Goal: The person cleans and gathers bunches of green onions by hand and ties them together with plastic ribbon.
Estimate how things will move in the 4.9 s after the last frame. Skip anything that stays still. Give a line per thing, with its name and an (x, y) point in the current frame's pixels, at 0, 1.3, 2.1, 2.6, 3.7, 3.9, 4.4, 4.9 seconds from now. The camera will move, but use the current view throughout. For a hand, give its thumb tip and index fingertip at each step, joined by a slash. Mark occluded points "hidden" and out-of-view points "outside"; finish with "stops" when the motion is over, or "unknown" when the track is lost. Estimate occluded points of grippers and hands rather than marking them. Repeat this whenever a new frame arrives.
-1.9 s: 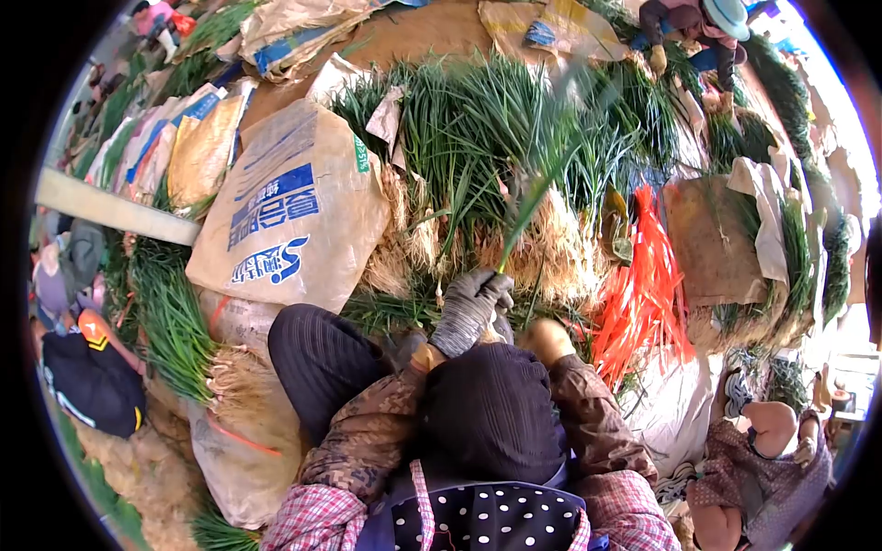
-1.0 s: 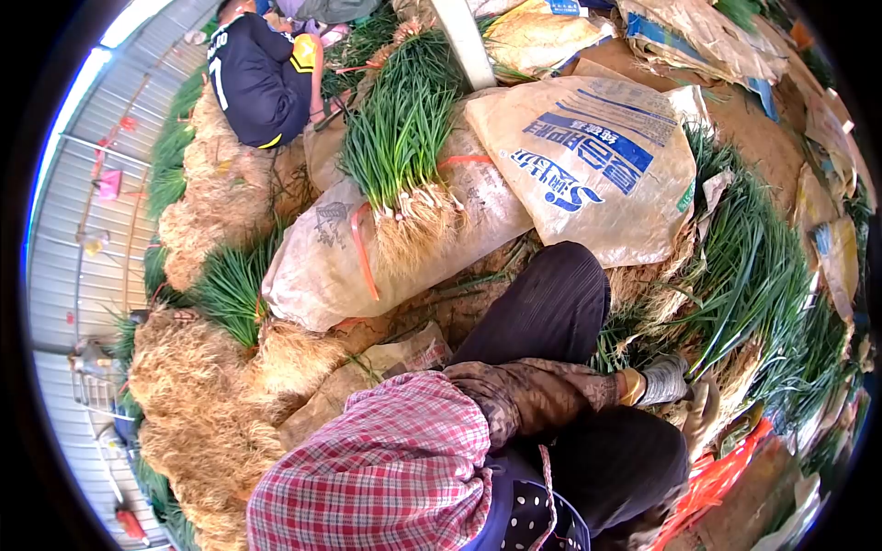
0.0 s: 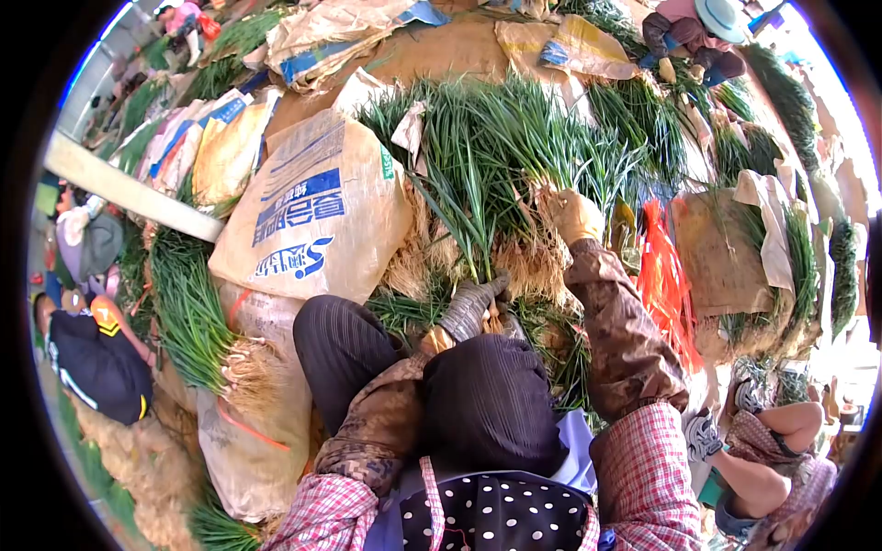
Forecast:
bunch of green onions: (471, 227) (481, 239) (474, 217) (476, 231) (448, 217) (458, 214) (467, 221) (465, 221)
left hand: (508, 278)/(505, 279) (509, 292)/(500, 294) (510, 273)/(508, 275) (505, 282)/(498, 290) (496, 286)/(485, 281) (489, 302)/(477, 299) (494, 315)/(489, 303) (500, 279)/(494, 281)
right hand: (552, 201)/(562, 197) (516, 249)/(511, 254) (548, 184)/(559, 192) (517, 274)/(512, 281) (513, 244)/(507, 255) (507, 249)/(507, 252) (521, 259)/(521, 255) (534, 277)/(530, 274)

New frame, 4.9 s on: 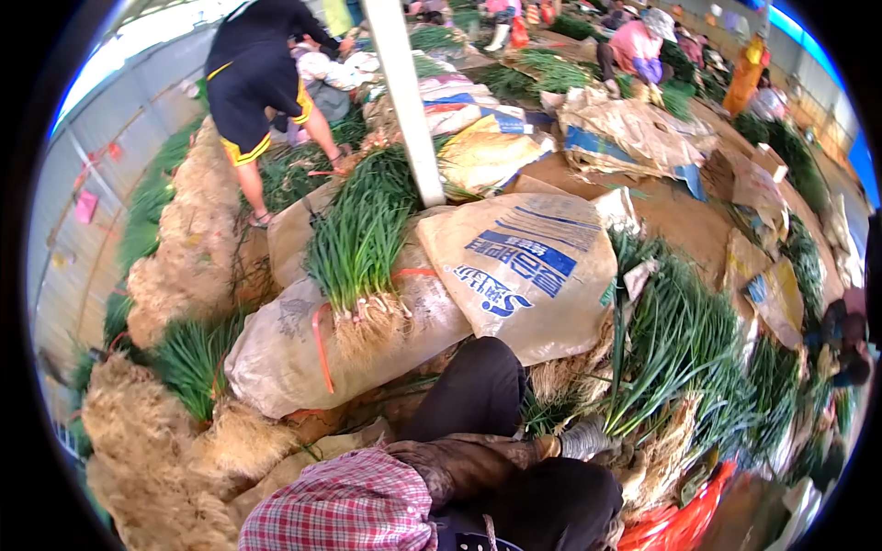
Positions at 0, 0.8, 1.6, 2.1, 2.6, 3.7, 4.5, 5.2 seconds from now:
bunch of green onions: (637, 386) (643, 387) (636, 395) (636, 402) (633, 403) (652, 401) (644, 371) (633, 386)
left hand: (622, 441)/(615, 439) (625, 437)/(623, 434) (599, 443)/(593, 437) (594, 444)/(588, 436) (595, 444)/(589, 434) (629, 436)/(629, 445) (629, 424)/(631, 420) (608, 440)/(599, 440)
right hand: (630, 455)/(629, 451) (632, 433)/(628, 422) (615, 432)/(612, 430) (618, 444)/(621, 449) (597, 466)/(608, 470) (651, 438)/(646, 436) (641, 432)/(646, 438) (623, 427)/(631, 429)

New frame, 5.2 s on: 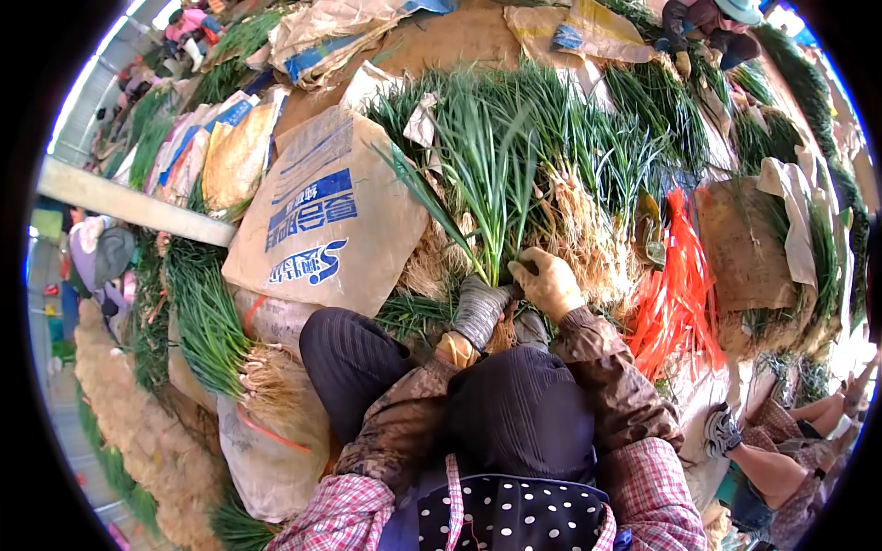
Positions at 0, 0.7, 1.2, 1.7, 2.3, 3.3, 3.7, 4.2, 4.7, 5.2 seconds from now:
bunch of green onions: (489, 220) (427, 192) (448, 200) (487, 214) (487, 234) (473, 215) (459, 217) (471, 220) (452, 212) (473, 220)
left hand: (515, 287)/(507, 295) (477, 237)/(466, 224) (492, 247)/(482, 237) (521, 266)/(519, 263) (523, 289)/(522, 280) (511, 275)/(499, 280) (502, 268)/(499, 270) (508, 273)/(501, 279) (502, 254)/(502, 242) (509, 268)/(502, 273)
right hand: (512, 269)/(525, 261) (558, 190)/(566, 192) (561, 270)/(570, 261) (527, 286)/(535, 287) (536, 264)/(541, 269) (517, 254)/(513, 256) (536, 206)/(552, 201) (515, 270)/(523, 257) (559, 184)/(563, 183) (514, 286)/(522, 284)

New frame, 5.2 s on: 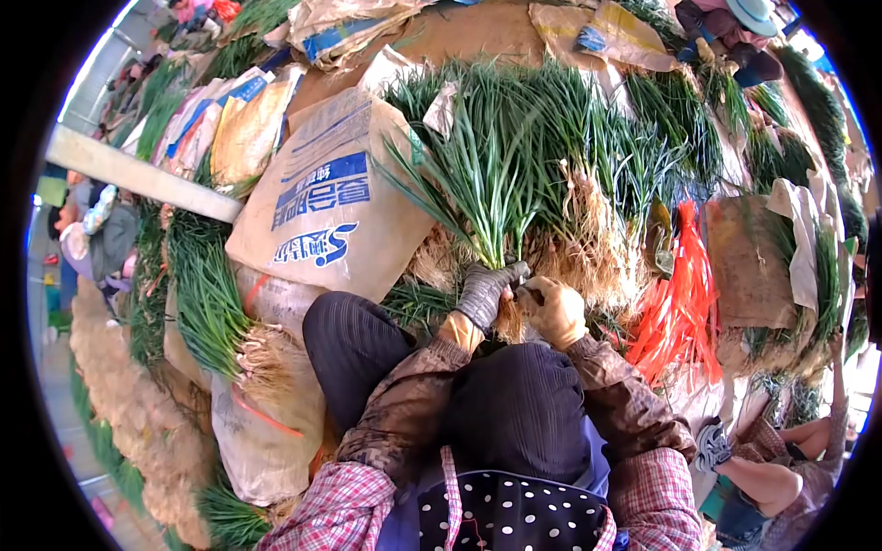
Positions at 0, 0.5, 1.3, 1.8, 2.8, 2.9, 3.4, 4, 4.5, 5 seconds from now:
bunch of green onions: (489, 214) (495, 219) (479, 205) (489, 215) (477, 200) (471, 200) (483, 211) (479, 208) (498, 217) (508, 221)
left hand: (522, 265)/(514, 269) (526, 272)/(520, 279) (521, 258)/(523, 256) (526, 268)/(519, 273) (515, 256)/(518, 254) (514, 255)/(516, 251) (526, 264)/(521, 260) (515, 263)/(511, 261) (529, 275)/(512, 281) (533, 274)/(534, 266)
right hand: (526, 284)/(534, 282) (528, 248)/(535, 253) (578, 189)/(583, 190) (532, 253)/(538, 255) (569, 184)/(576, 188) (570, 194)/(573, 195) (538, 278)/(542, 272) (546, 234)/(553, 235) (526, 255)/(529, 256) (548, 254)/(538, 258)

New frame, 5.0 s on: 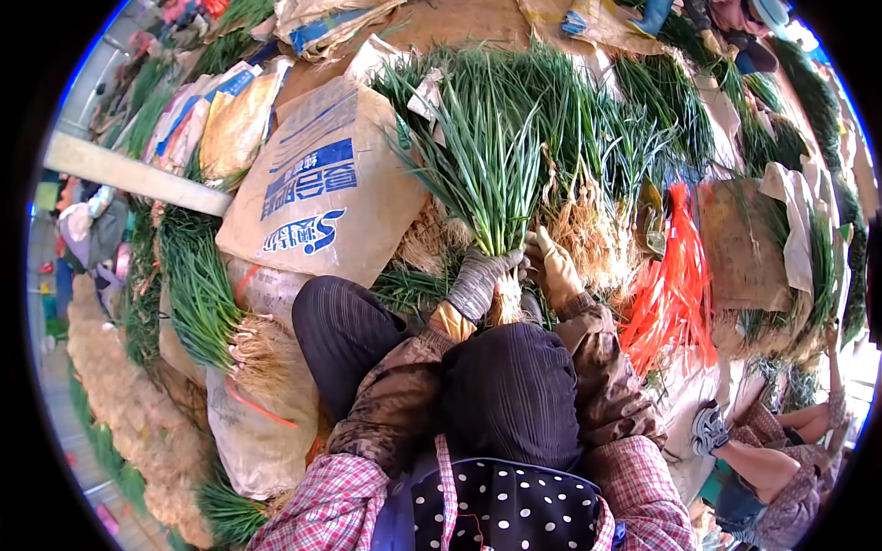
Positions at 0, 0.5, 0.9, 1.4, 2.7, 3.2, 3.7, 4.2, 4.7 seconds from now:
bunch of green onions: (493, 200) (495, 208) (472, 196) (487, 206) (474, 196) (492, 204) (493, 206) (499, 205) (491, 203)
left hand: (521, 252)/(521, 245) (519, 261)/(509, 263) (520, 251)/(514, 240) (524, 256)/(519, 248) (518, 249)/(517, 240) (525, 253)/(522, 256) (525, 258)/(517, 261) (526, 267)/(527, 262) (525, 259)/(529, 246)
right hand: (535, 233)/(526, 237) (529, 256)/(533, 252) (562, 208)/(573, 214) (539, 286)/(537, 279) (593, 190)/(593, 192) (550, 231)/(551, 232) (533, 241)/(531, 243) (529, 218)/(521, 221) (587, 214)/(598, 221)

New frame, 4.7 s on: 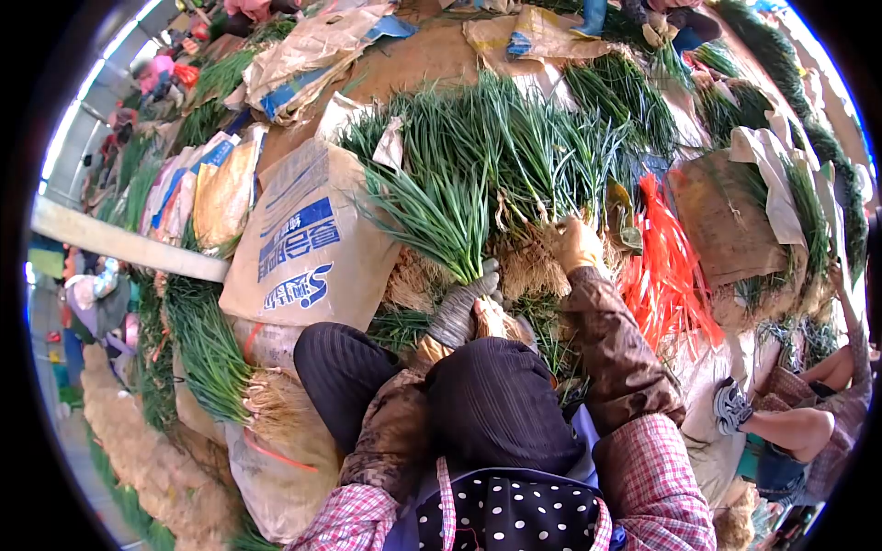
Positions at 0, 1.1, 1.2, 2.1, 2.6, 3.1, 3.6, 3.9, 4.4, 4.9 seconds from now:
bunch of green onions: (452, 234) (446, 235) (443, 237) (446, 239) (410, 233) (451, 244) (405, 238) (444, 251) (463, 248) (447, 246)
left hand: (492, 279)/(495, 267) (488, 280)/(489, 275) (488, 281)/(491, 280) (487, 282)/(481, 279) (463, 269)/(460, 262) (490, 288)/(488, 292) (460, 260)/(468, 248) (484, 280)/(487, 272) (501, 285)/(507, 279) (493, 286)/(493, 280)
right hand: (550, 226)/(562, 230) (537, 219)/(549, 222) (530, 239)/(536, 240) (516, 281)/(516, 277) (508, 220)/(506, 228) (504, 267)/(508, 266) (553, 296)/(559, 288) (585, 220)/(588, 226) (523, 312)/(517, 307) (510, 290)/(506, 282)

